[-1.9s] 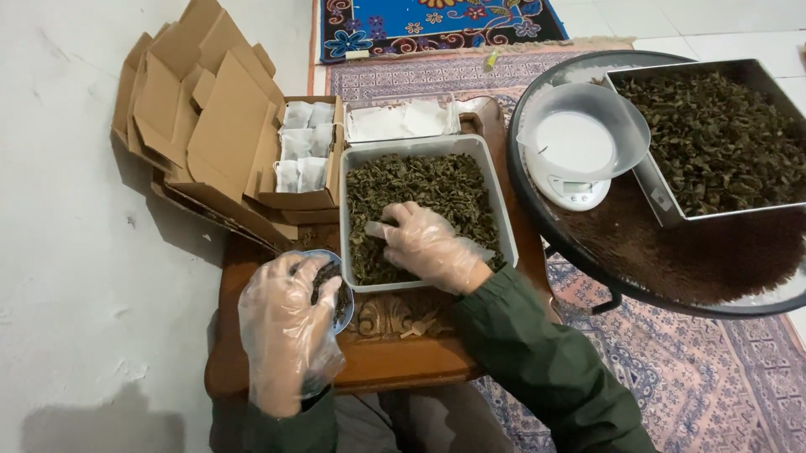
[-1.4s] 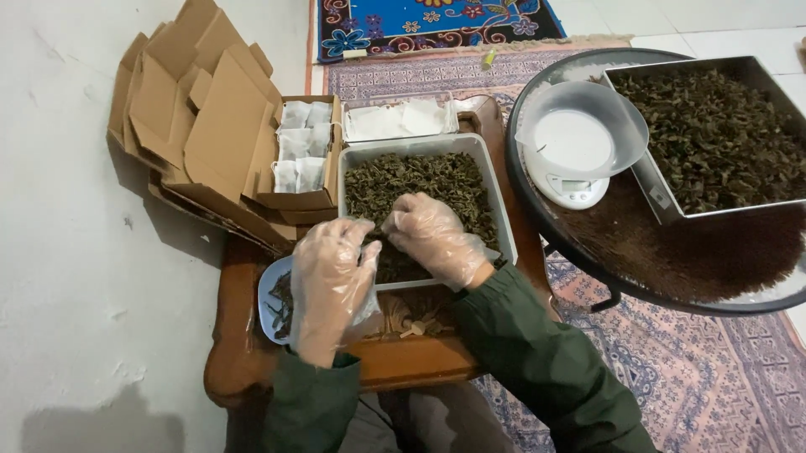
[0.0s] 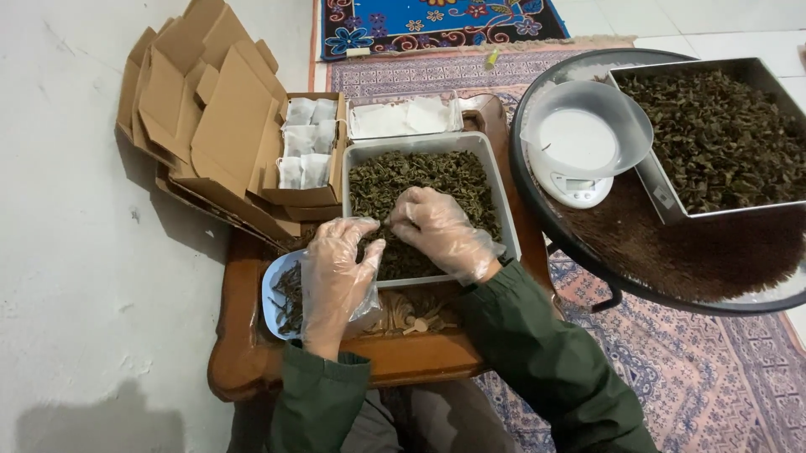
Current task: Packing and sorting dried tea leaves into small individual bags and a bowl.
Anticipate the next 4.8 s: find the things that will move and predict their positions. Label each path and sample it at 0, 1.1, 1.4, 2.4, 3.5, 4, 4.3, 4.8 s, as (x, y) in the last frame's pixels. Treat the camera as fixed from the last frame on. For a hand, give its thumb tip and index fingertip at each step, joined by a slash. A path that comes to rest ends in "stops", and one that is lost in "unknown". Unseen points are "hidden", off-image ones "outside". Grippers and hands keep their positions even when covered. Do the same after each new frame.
left hand: (382, 245)/(378, 229) (381, 235)/(379, 224) (382, 240)/(381, 237) (336, 263)/(327, 241) (318, 284)/(312, 256) (360, 221)/(371, 213) (366, 225)/(375, 211) (374, 232)/(381, 215)
right hand: (391, 233)/(396, 226) (393, 233)/(389, 225) (395, 238)/(388, 232) (388, 240)/(397, 234) (402, 243)/(390, 235) (434, 194)/(422, 187) (394, 241)/(400, 224) (402, 247)/(401, 233)

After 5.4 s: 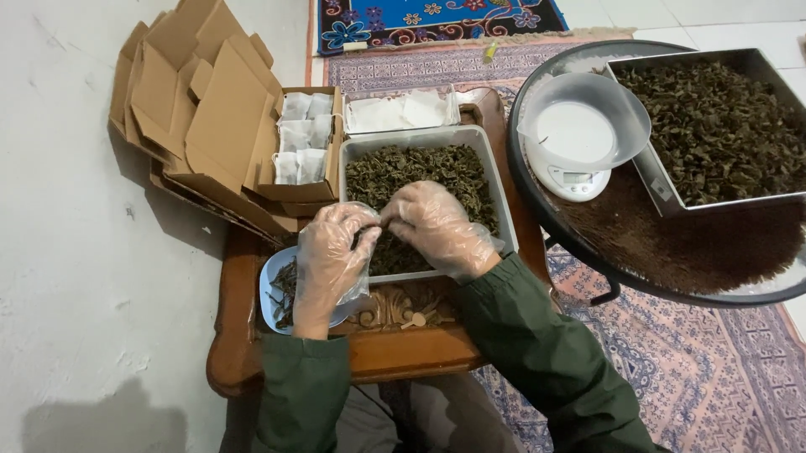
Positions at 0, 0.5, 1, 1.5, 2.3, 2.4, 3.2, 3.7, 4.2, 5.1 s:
left hand: (378, 236)/(379, 224) (372, 235)/(377, 221) (375, 236)/(381, 224) (383, 232)/(382, 234) (378, 228)/(378, 222) (354, 223)/(360, 212) (270, 266)/(272, 236) (342, 205)/(351, 197) (353, 209)/(358, 203) (366, 217)/(373, 210)
right hand: (391, 230)/(390, 221) (401, 253)/(401, 235) (391, 229)/(386, 223) (393, 235)/(390, 231) (393, 230)/(396, 230) (395, 229)/(397, 231) (327, 260)/(335, 253) (373, 274)/(359, 244) (413, 206)/(407, 206) (416, 225)/(415, 213)

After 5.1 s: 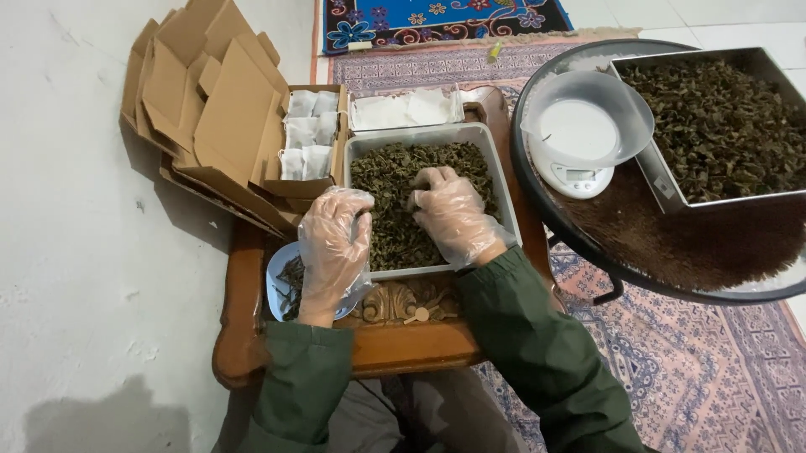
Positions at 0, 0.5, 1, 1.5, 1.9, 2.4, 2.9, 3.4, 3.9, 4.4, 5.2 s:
thin brown tea stem: hidden hidden hidden (385, 220) (343, 232) hidden hidden hidden hidden hidden hidden
left hand: (369, 211)/(375, 204) (374, 218)/(382, 210) (374, 218)/(379, 202) (381, 227)/(382, 222) (329, 239)/(334, 236) (327, 263)/(312, 232) (399, 227)/(394, 204) (394, 234)/(390, 225) (406, 217)/(401, 206) (398, 218)/(401, 208) (383, 209)/(394, 188)
right hand: (419, 220)/(417, 208) (408, 216)/(417, 208) (402, 227)/(407, 217) (396, 224)/(398, 215) (396, 198)/(393, 187) (426, 196)/(414, 195) (421, 219)/(413, 204) (413, 224)/(409, 211) (412, 191)/(405, 171) (400, 211)/(401, 204) (414, 181)/(415, 180)

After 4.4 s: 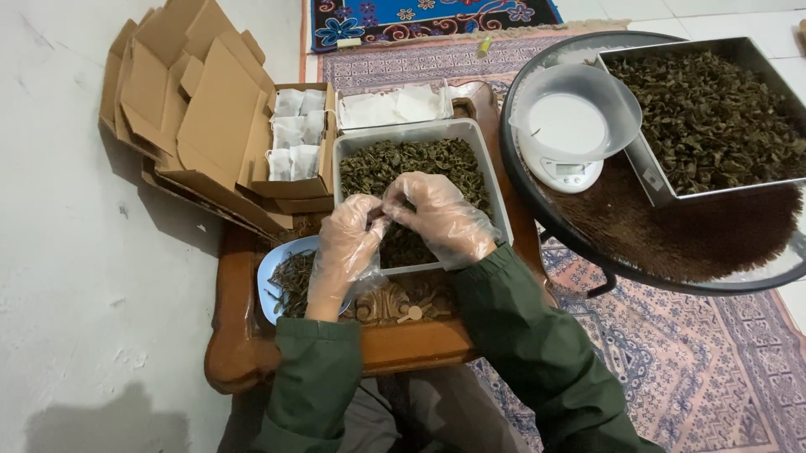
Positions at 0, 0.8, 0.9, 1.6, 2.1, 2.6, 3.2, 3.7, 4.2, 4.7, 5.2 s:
left hand: (386, 220)/(390, 209) (370, 211)/(381, 190) (359, 206)/(368, 189) (337, 227)/(347, 214) (382, 250)/(380, 226) (382, 218)/(385, 212) (377, 216)/(382, 202) (375, 207)/(380, 196) (381, 212)/(382, 204) (342, 223)/(347, 217) (311, 261)/(307, 249)
right hand: (388, 212)/(389, 205) (401, 182)/(402, 181) (395, 185)/(398, 189) (370, 226)/(369, 216) (398, 211)/(397, 205) (418, 182)/(412, 172) (393, 250)/(393, 228) (383, 223)/(382, 221) (387, 211)/(383, 209) (381, 224)/(379, 219) (380, 263)/(374, 242)

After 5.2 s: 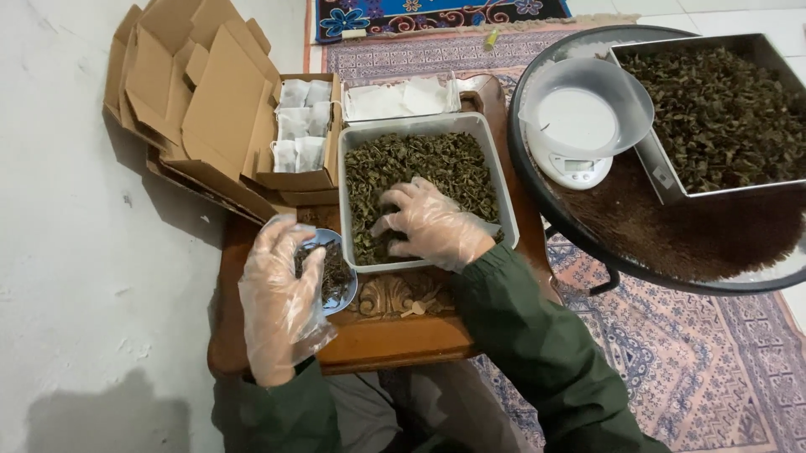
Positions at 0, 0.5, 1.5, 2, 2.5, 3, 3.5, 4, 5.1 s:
left hand: (321, 252)/(317, 239) (360, 207)/(368, 196) (345, 191)/(352, 183) (357, 199)/(369, 190) (368, 210)/(382, 201) (382, 221)/(391, 204) (382, 221)/(389, 213) (382, 218)/(381, 191) (314, 263)/(308, 269)
right hand: (390, 255)/(383, 234) (415, 190)/(409, 184) (391, 209)/(376, 199) (430, 189)/(405, 186) (423, 193)/(413, 192) (411, 221)/(411, 213) (398, 217)/(397, 210) (412, 182)/(407, 177) (405, 241)/(405, 231)

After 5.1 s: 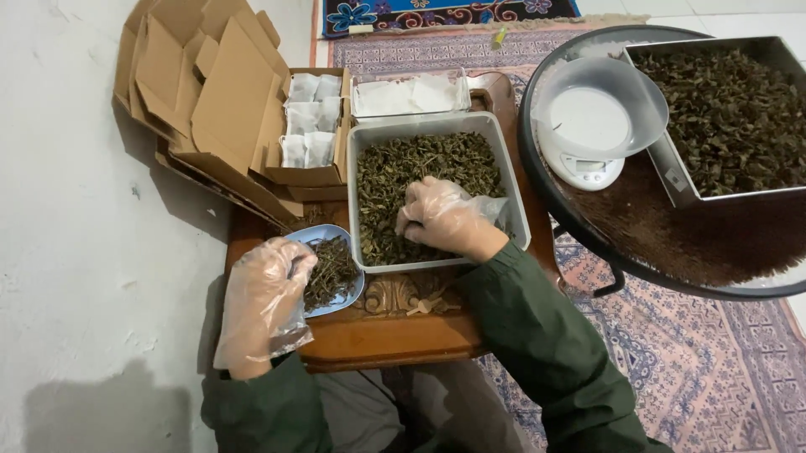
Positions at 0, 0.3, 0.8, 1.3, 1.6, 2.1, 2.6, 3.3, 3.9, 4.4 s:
left hand: (317, 262)/(311, 268) (343, 244)/(347, 236) (386, 229)/(384, 228) (394, 231)/(389, 225) (399, 232)/(395, 223) (402, 236)/(399, 229) (392, 227)/(393, 214) (320, 278)/(313, 260) (372, 241)/(366, 218) (390, 229)/(381, 208)
right hand: (407, 241)/(408, 231) (403, 228)/(404, 220) (392, 225)/(391, 221) (395, 212)/(398, 219) (393, 220)/(395, 228) (389, 215)/(389, 226) (388, 211)/(388, 219) (399, 236)/(398, 229) (396, 240)/(403, 229) (389, 223)/(386, 213)

